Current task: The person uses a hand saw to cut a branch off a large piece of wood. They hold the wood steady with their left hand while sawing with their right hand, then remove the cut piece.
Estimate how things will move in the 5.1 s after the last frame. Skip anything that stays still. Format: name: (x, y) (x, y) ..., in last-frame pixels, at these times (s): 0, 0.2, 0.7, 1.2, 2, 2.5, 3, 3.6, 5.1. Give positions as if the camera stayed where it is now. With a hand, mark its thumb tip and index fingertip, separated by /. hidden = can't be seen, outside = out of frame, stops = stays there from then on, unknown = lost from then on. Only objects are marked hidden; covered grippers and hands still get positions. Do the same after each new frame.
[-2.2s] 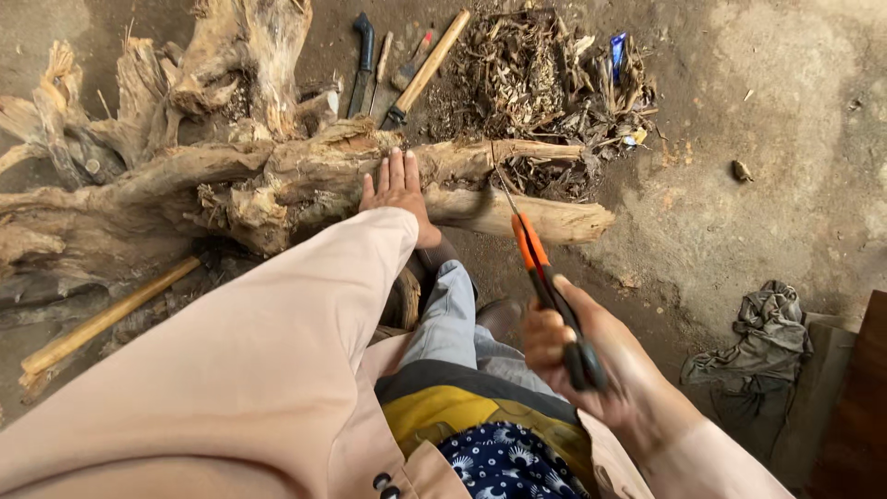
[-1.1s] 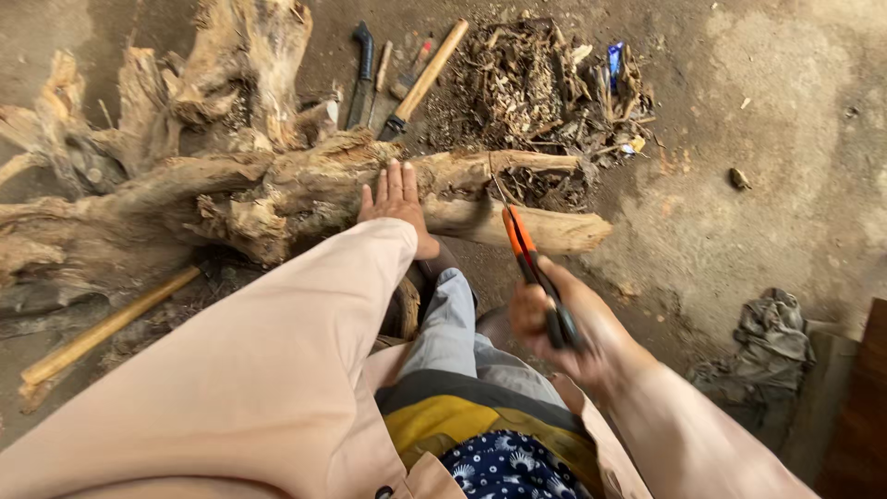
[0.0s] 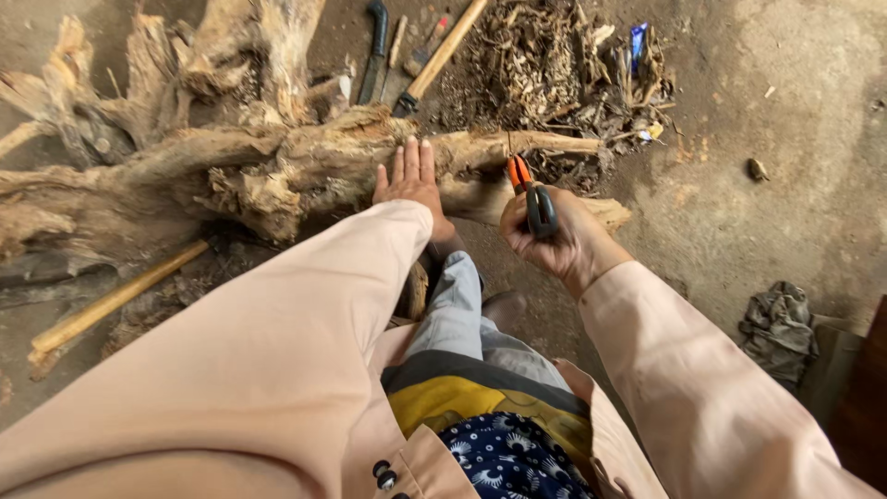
orange and black folding hand saw: (521, 176) (546, 217) (545, 212) (538, 206) (543, 234) (549, 243) (547, 235) (613, 350) (431, 65)
left hand: (448, 233)/(423, 141) (449, 233)/(424, 142) (451, 233)/(425, 143) (451, 234)/(427, 143) (445, 230)/(423, 140) (448, 231)/(426, 142) (447, 231)/(423, 140) (443, 224)/(415, 142) (450, 166)/(433, 159)
right hand: (524, 186)/(514, 194) (584, 249)/(559, 263) (580, 241)/(561, 259) (570, 235)/(550, 251) (566, 250)/(561, 293) (574, 265)/(562, 293) (579, 265)/(565, 289) (655, 400)/(650, 460) (577, 142)/(559, 144)

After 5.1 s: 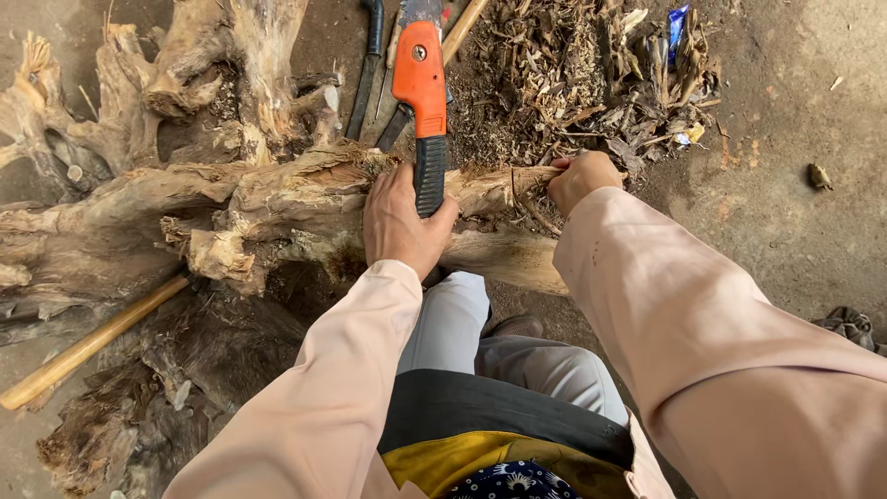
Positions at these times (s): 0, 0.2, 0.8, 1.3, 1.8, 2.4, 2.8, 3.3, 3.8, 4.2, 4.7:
orange and black folding hand saw: (420, 76) (434, 75) (579, 152) (627, 232) (602, 325) (535, 266) (531, 267) (528, 247) (523, 228) stops
left hand: (445, 195)/(426, 186) (450, 194)/(430, 184) (542, 268)/(529, 247) (557, 307)/(524, 267) (422, 258)/(399, 179) (412, 248)/(399, 168) (414, 257)/(402, 171) (420, 262)/(405, 176) (425, 256)/(408, 175) (430, 267)/(411, 180) (427, 266)/(411, 178)
right hand: (599, 154)/(578, 157) (596, 149)/(581, 152) (549, 255)/(534, 254) (645, 316)/(624, 324) (642, 408)/(604, 416) (558, 312)/(528, 331) (545, 304)/(523, 330) (543, 272)/(526, 288) (538, 249)/(519, 262) (528, 234)/(513, 242) (537, 248)/(534, 264)

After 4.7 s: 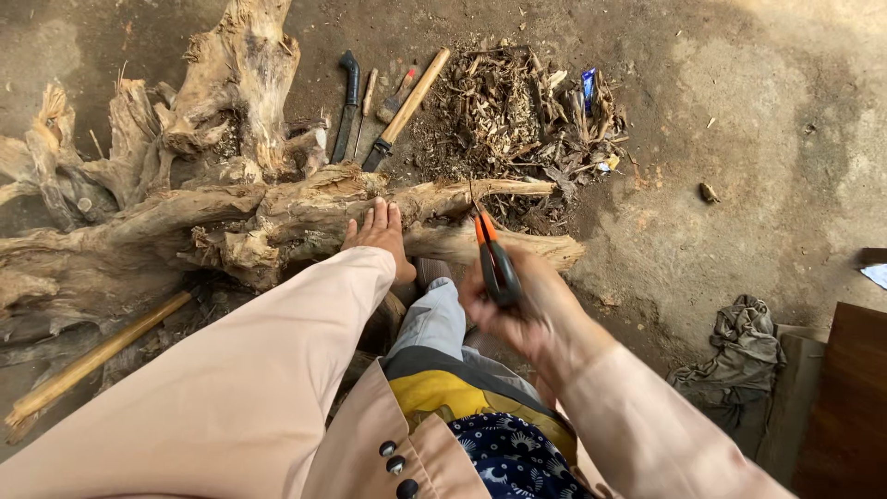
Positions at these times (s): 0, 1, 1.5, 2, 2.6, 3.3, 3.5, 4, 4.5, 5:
orange and black folding hand saw: (486, 230) (497, 270) (497, 266) (494, 266) (479, 225) (500, 281) (488, 249) (488, 248) (497, 294) (483, 242)
right hand: (494, 245)/(492, 256) (514, 291)/(508, 327) (511, 284)/(513, 328) (510, 286)/(509, 323) (489, 238)/(482, 269) (518, 302)/(512, 346) (501, 268)/(497, 299) (498, 261)/(496, 298) (510, 323)/(498, 356) (497, 261)/(494, 296)

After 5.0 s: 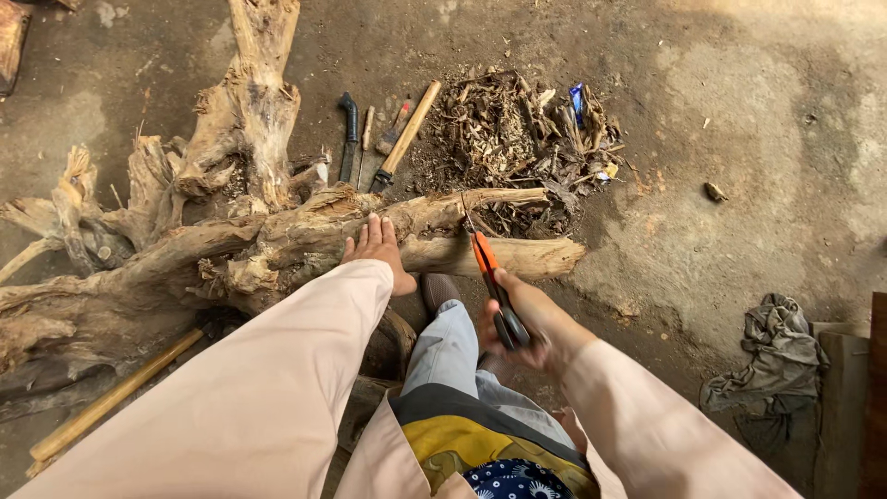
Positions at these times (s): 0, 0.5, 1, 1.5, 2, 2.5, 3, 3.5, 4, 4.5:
orange and black folding hand saw: (484, 255) (494, 268) (502, 275) (504, 277) (507, 278) (508, 281) (509, 283) (505, 278) (502, 273) (496, 265)
right hand: (500, 273)/(499, 308) (517, 292)/(511, 324) (525, 296)/(517, 328) (527, 302)/(520, 331) (532, 299)/(533, 335) (533, 311)/(529, 342) (537, 311)/(534, 343) (531, 303)/(530, 340) (527, 298)/(520, 330) (515, 283)/(511, 314)

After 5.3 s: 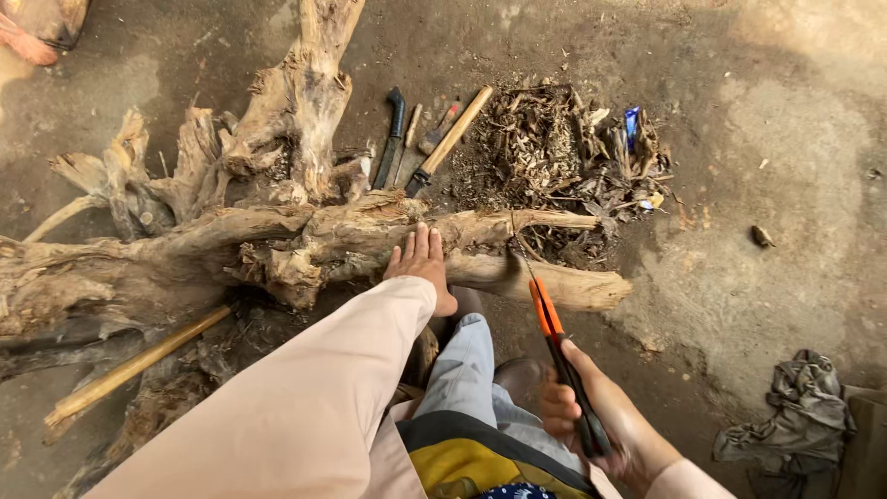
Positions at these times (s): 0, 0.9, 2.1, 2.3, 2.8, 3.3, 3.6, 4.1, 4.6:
orange and black folding hand saw: (546, 310) (531, 277) (532, 284) (529, 277) (531, 282) (531, 278) (530, 266) (527, 256) (525, 246)
right hand: (566, 344)/(556, 376) (550, 302)/(535, 326) (546, 295)/(539, 337) (546, 297)/(550, 340) (548, 299)/(544, 335) (545, 284)/(540, 327) (544, 278)/(539, 310) (532, 261)/(527, 288) (538, 260)/(519, 274)

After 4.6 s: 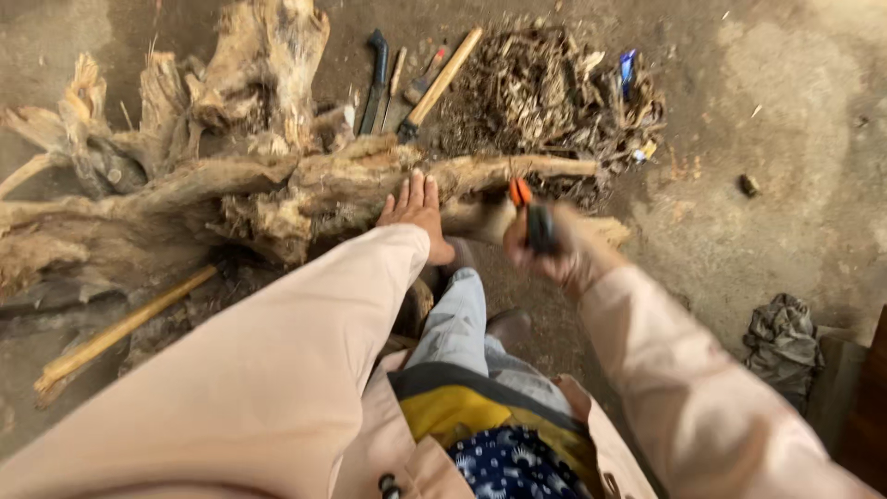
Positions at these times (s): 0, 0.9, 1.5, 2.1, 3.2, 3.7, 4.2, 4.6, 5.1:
orange and black folding hand saw: (520, 194) (525, 192) (523, 195) (534, 190) (572, 238) (535, 256) (536, 287) (521, 189) (430, 100)
left hand: (445, 251)/(426, 173) (462, 258)/(431, 178) (455, 253)/(429, 178) (457, 251)/(432, 177) (437, 238)/(419, 157) (436, 234)/(419, 149) (441, 233)/(420, 150) (540, 239)/(543, 263) (448, 162)/(425, 168)
right hand: (533, 208)/(514, 223) (546, 206)/(527, 210) (540, 206)/(518, 215) (564, 189)/(544, 199) (579, 283)/(578, 303) (546, 295)/(548, 319) (544, 333)/(538, 356) (535, 263)/(532, 250) (586, 129)/(560, 153)

